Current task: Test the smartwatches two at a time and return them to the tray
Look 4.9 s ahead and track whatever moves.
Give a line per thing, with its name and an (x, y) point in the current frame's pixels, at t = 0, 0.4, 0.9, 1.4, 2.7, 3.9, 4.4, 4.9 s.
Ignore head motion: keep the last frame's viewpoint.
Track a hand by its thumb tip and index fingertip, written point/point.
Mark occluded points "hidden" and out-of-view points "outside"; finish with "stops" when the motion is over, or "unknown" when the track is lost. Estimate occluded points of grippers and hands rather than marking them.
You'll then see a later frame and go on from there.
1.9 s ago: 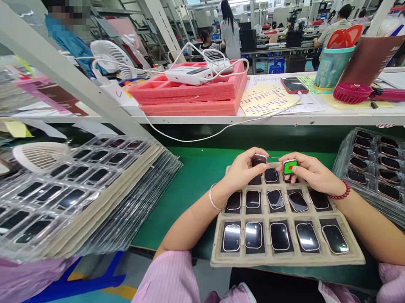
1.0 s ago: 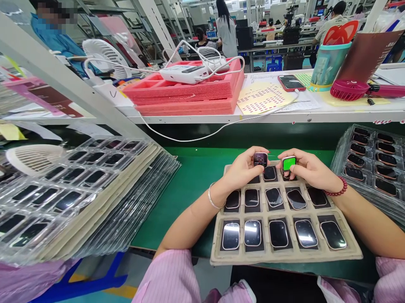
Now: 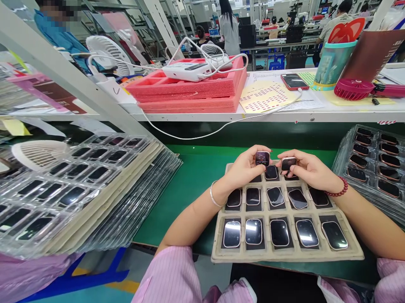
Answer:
rose-gold smartwatch body: (262, 158) (263, 158) (261, 151) (253, 141) (265, 158) stops
rose-gold smartwatch body: (289, 163) (289, 163) (292, 153) (302, 142) (293, 157) (291, 159) (292, 163) (293, 162)
left hand: (267, 169)/(270, 153) (267, 169)/(271, 153) (268, 161)/(268, 144) (250, 138)/(266, 146) (267, 169)/(273, 152) (272, 167)/(274, 153) (271, 163)/(272, 156) (269, 166)/(273, 153)
right hand: (287, 171)/(278, 159) (288, 173)/(278, 159) (291, 161)/(285, 144) (306, 135)/(289, 148) (288, 167)/(285, 153) (287, 167)/(283, 156) (286, 165)/(282, 161) (287, 172)/(284, 164)

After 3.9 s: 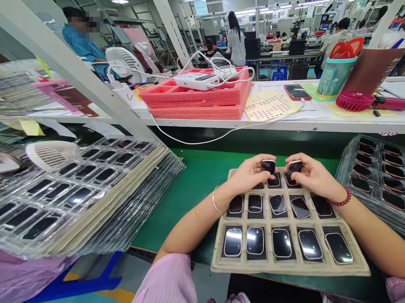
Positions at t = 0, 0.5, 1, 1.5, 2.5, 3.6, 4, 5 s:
rose-gold smartwatch body: (268, 166) (266, 167) (267, 166) (303, 198) (291, 159) (279, 175) (271, 184) (269, 166)
rose-gold smartwatch body: (294, 167) (294, 171) (296, 170) (295, 163) (390, 240) (353, 193) (346, 184) (296, 170)
left hand: (275, 174)/(277, 160) (274, 170)/(275, 163) (273, 173)/(276, 161) (290, 221)/(310, 192) (297, 170)/(297, 151) unknown
right hand: (290, 175)/(286, 164) (289, 173)/(285, 168) (290, 179)/(287, 171) (292, 172)/(284, 159) outside/(356, 196) unknown

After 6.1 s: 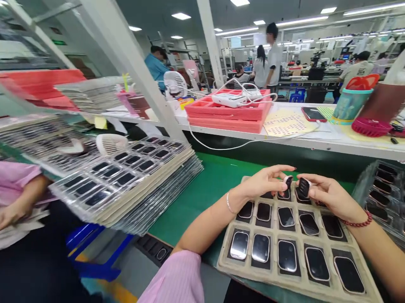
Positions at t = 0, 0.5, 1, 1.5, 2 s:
rose-gold smartwatch body: (288, 183) (288, 184) (285, 176) (280, 177) (250, 184)
rose-gold smartwatch body: (304, 187) (303, 187) (301, 181) (301, 186) (267, 190)
left hand: (292, 188)/(296, 170) (292, 187)/(294, 170) (290, 181)/(291, 171) (286, 180)/(287, 173) (253, 180)/(255, 176)
right hand: (305, 192)/(296, 178) (303, 192)/(294, 178) (303, 186)/(295, 171) (302, 189)/(295, 177) (274, 182)/(272, 183)

